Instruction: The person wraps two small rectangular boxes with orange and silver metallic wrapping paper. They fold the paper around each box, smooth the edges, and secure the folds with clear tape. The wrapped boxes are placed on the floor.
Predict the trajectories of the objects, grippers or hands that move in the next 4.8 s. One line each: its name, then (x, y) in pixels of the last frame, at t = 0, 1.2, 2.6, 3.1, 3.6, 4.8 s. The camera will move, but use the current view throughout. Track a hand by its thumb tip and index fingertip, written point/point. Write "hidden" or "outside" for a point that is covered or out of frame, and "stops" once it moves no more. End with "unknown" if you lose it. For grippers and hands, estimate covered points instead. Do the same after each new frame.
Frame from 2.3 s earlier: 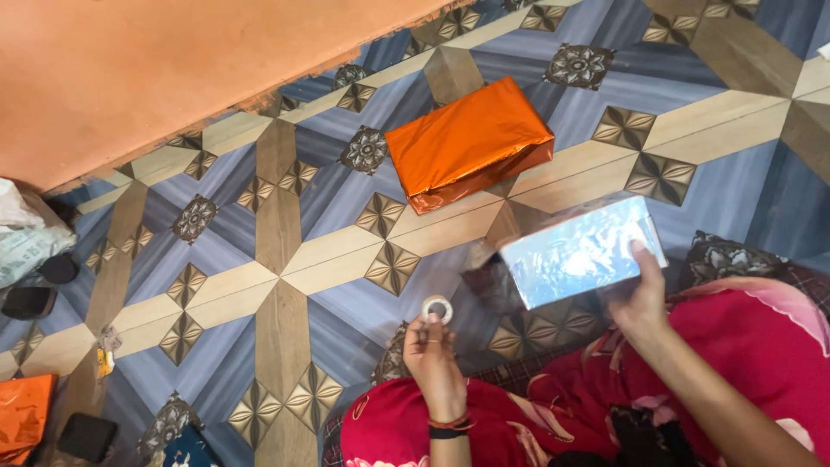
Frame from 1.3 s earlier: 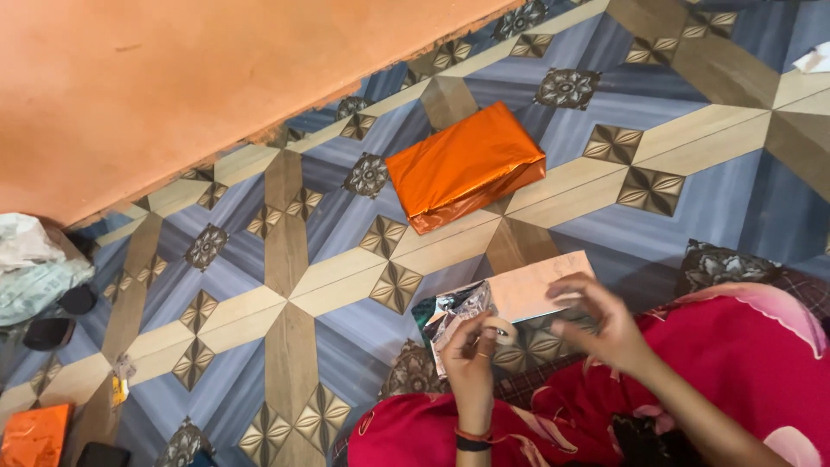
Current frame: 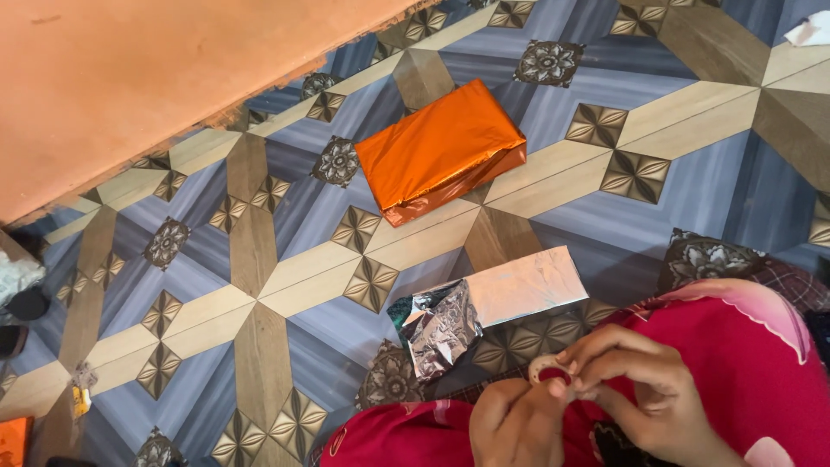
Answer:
roll of clear tape: (550, 374) (546, 403) hidden hidden hidden hidden
left hand: (566, 389)/(555, 376) (542, 400)/(496, 347) (528, 430)/(504, 393) (553, 450)/(517, 403) (538, 427)/(485, 389) (544, 335)/(527, 316)
right hand: (579, 394)/(579, 389) (592, 377)/(566, 340) outside outside outside (559, 312)/(559, 304)

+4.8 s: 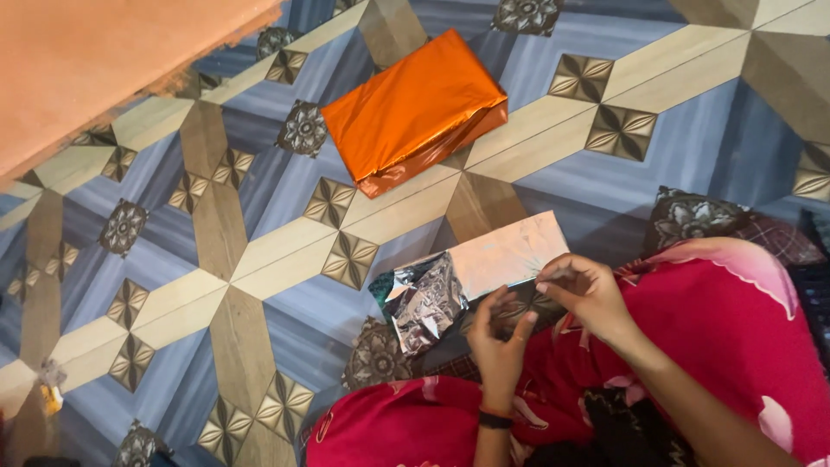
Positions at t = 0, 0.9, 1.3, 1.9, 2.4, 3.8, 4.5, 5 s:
silver foil-wrapped box: (480, 276) (480, 276) (484, 278) (498, 249) (502, 255) (480, 285) (471, 290) (471, 286)
left hand: (528, 313)/(510, 295) (512, 299)/(488, 269) (498, 299)/(472, 237) (496, 298)/(439, 246) (486, 310)/(449, 246) (484, 300)/(485, 292) (481, 302)/(482, 298) (481, 310)/(483, 304)
right hand: (543, 287)/(543, 280) (588, 243)/(611, 204) (583, 252)/(612, 212) (584, 231)/(586, 212) (530, 291)/(567, 211) (494, 329)/(517, 237) (511, 328)/(521, 293) (509, 316)/(515, 295)

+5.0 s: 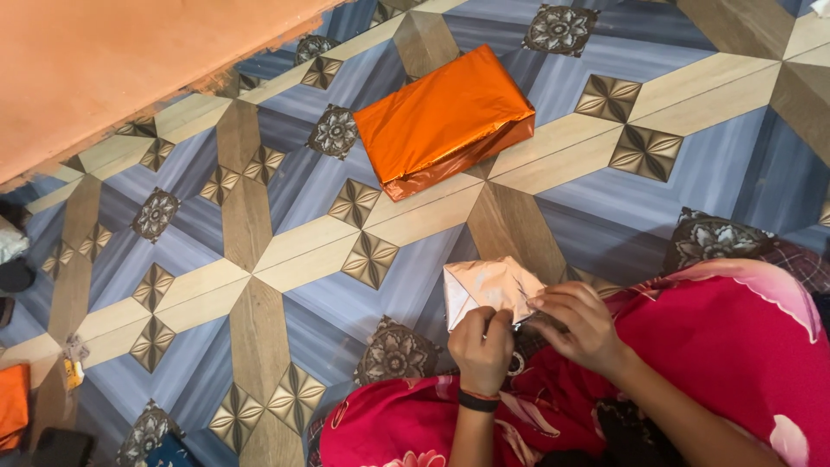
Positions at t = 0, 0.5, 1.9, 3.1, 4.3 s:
left hand: (502, 317)/(505, 310) (513, 322)/(521, 309) (505, 307)/(493, 313) (521, 318)/(467, 294) (513, 321)/(459, 285)
right hand: (529, 325)/(538, 303) (538, 302)/(552, 259) (530, 310)/(531, 262) (530, 315)/(531, 256) (527, 306)/(538, 237)

